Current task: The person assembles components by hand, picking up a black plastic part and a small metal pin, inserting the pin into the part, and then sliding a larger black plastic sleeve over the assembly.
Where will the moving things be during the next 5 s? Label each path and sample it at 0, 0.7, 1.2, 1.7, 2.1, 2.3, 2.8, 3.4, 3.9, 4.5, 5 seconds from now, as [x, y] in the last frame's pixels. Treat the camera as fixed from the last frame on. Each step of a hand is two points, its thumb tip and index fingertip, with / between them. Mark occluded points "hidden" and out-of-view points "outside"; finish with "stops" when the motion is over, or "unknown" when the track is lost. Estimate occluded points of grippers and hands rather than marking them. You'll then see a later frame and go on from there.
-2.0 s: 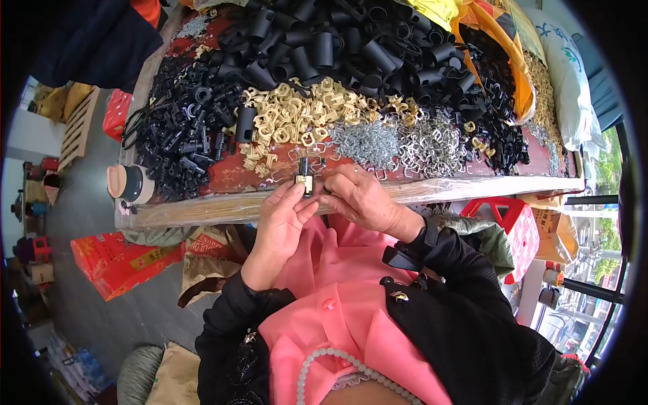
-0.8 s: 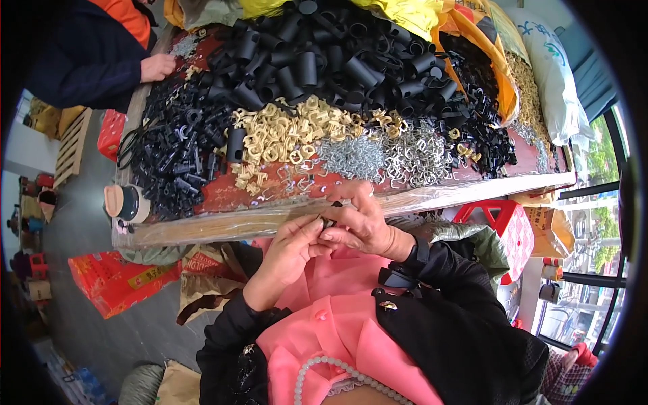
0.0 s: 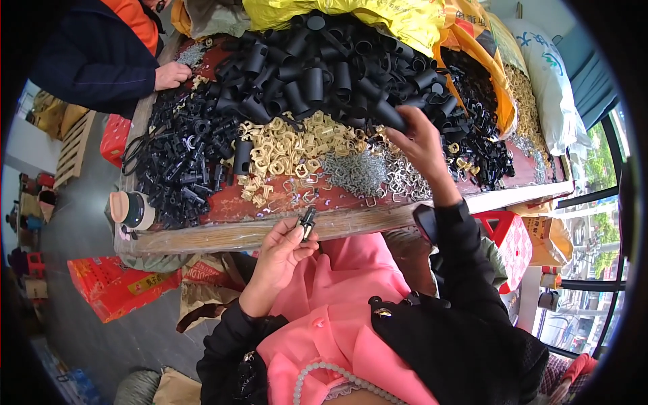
black plastic core with beige clip: [307, 223] [333, 234] [324, 241] [329, 247] [328, 245] [328, 243] [327, 240] [331, 251] hidden hidden hidden
black plastic sleeve: [390, 115] [411, 209] [345, 246] [344, 247] [345, 256] [346, 257] [345, 244] [350, 257] [331, 257] [343, 272] [429, 239]
left hand: [296, 228]/[305, 222] [318, 238]/[325, 227] [326, 242]/[331, 235] [326, 246]/[333, 237] [329, 243]/[334, 232] [334, 244]/[337, 226] [344, 255]/[344, 231] [343, 261]/[342, 232] [313, 202]/[338, 189] [341, 226]/[353, 201] [265, 214]/[263, 195]
right hand: [392, 128]/[398, 110] [409, 200]/[399, 200] [340, 234]/[336, 226] [336, 226]/[328, 224] [344, 277]/[320, 234] [348, 289]/[318, 234] [346, 279]/[322, 226] [345, 289]/[327, 244] [325, 290]/[313, 251] [333, 307]/[323, 266] [423, 242]/[419, 234]

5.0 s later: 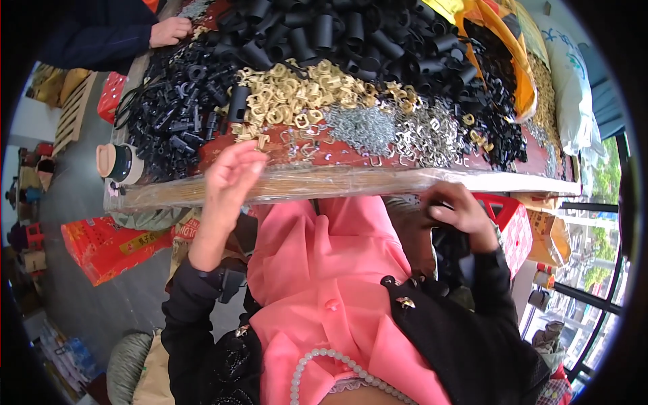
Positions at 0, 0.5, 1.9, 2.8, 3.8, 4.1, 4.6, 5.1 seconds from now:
black plastic core: hidden hidden [300, 257] [298, 185] [301, 194] [311, 189] [324, 189] [338, 195]
left hand: [258, 164]/[258, 144] [218, 132]/[211, 114] [302, 265]/[321, 246] [311, 192]/[309, 174] [324, 193]/[318, 193] [327, 192]/[329, 186] [313, 180]/[327, 173] [330, 201]/[340, 187]
right hand: [430, 212]/[426, 203] [478, 228]/[486, 223] [348, 163]/[350, 156] [331, 200]/[330, 185] [335, 194]/[332, 202] [340, 195]/[339, 198] [338, 200]/[337, 192] [342, 211]/[342, 205]

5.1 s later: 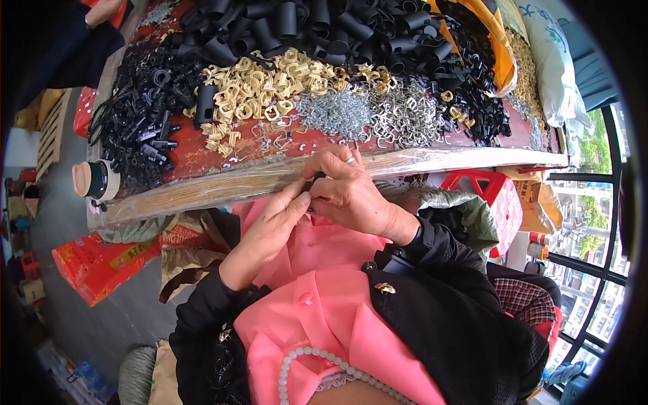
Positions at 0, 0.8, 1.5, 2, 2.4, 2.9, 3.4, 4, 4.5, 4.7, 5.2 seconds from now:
black plastic core: [314, 186] [304, 174] [306, 172] [303, 164] [297, 169] [307, 169] [312, 175] [303, 163] [322, 176] [315, 174] [315, 176]
U-shaped metal pin: hidden hidden [334, 178] [324, 174] [326, 181] [333, 173] [318, 180] hidden hidden hidden hidden
left hand: [306, 193]/[316, 178] [295, 178]/[306, 168] [292, 178]/[312, 161] [293, 171]/[309, 161] [281, 174]/[307, 166] [294, 175]/[310, 162] [301, 183]/[313, 171] [288, 170]/[302, 160] [305, 183]/[319, 171] [303, 182]/[314, 169] [306, 183]/[318, 174]
right hand: [320, 203]/[319, 197] [396, 118]/[400, 119] [346, 177]/[353, 197] [332, 181]/[330, 186] [331, 191]/[331, 178] [337, 177]/[339, 176] [325, 183]/[328, 177] [328, 173]/[329, 177] [339, 183]/[344, 181] [326, 185]/[329, 179] [323, 191]/[332, 182]

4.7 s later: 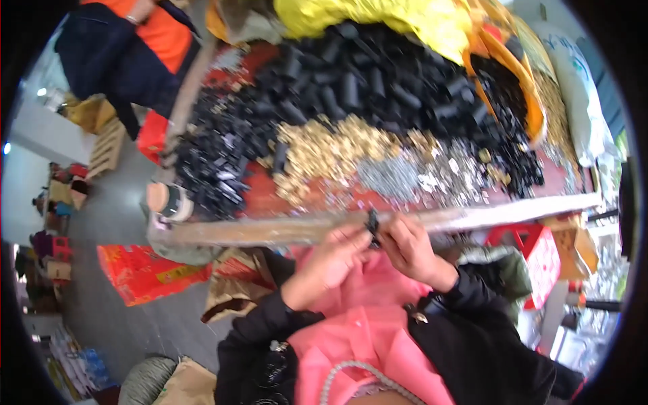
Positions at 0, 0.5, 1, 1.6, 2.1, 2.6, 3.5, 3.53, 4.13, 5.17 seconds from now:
black plastic core: [373, 228] [373, 230] [329, 211] [342, 213] [359, 226] [329, 210] [361, 218] [362, 218] [368, 224] [358, 219]
beige plastic clip: hidden hidden hidden [360, 206] [358, 229] [328, 214] [361, 224] [361, 224] [366, 229] [356, 224]
small black plastic piece: hidden hidden hidden hidden hidden hidden [414, 203] [407, 205] [373, 228] hidden
left hand: [362, 234]/[372, 224] [365, 235]/[375, 228] [323, 220]/[332, 215] [330, 219]/[339, 213] [350, 234]/[360, 226] [322, 213]/[329, 209] [352, 224]/[358, 216] [352, 224]/[358, 216] [359, 231]/[367, 220] [347, 221]/[357, 214]
right hand: [381, 238]/[384, 233] [378, 243]/[386, 236] [367, 225]/[371, 217] [363, 198]/[360, 205] [366, 230]/[368, 226] [473, 178]/[478, 172] [423, 196]/[416, 196] [416, 199]/[410, 200] [373, 236]/[376, 223] [392, 122]/[397, 102]

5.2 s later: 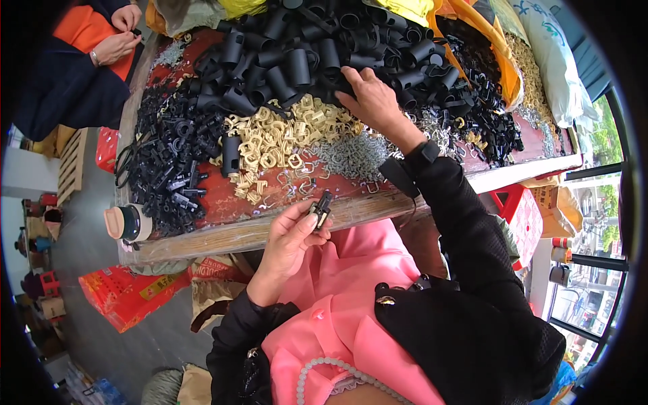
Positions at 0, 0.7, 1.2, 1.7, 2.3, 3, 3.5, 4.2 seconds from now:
black plastic core: [321, 211] [339, 218] [334, 223] [329, 227] hidden hidden hidden hidden
beige plastic clip: [319, 217] [334, 223] [334, 222] [330, 226] hidden hidden hidden hidden
black plastic sleeve: [342, 84] [387, 201] [367, 212] [362, 222] [372, 250] hidden hidden hidden
left hand: [309, 216]/[319, 205] [322, 223]/[334, 207] [329, 221]/[336, 207] [333, 226]/[336, 213] [346, 234]/[341, 207] outside outside unknown
right hand: [347, 94]/[350, 72] [399, 207]/[385, 173] [367, 226]/[362, 191] [355, 238]/[351, 205] [378, 288]/[339, 234] [484, 235]/[484, 234] [490, 227]/[500, 219] [370, 183]/[361, 173]

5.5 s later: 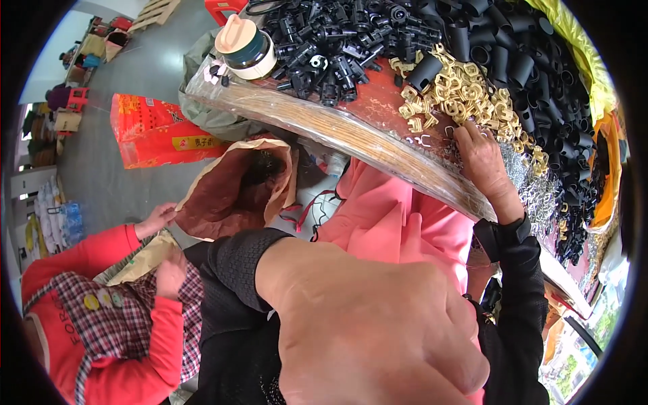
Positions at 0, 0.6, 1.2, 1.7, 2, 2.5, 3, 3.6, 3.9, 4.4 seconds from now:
right hand: [469, 145]/[461, 135] [481, 172]/[482, 167] [487, 192]/[488, 191] [461, 198]/[460, 199] [426, 208]/[427, 210] [421, 227]/[422, 226] [428, 266]/[429, 258] [451, 269]/[454, 258] [443, 259]/[443, 248] unknown

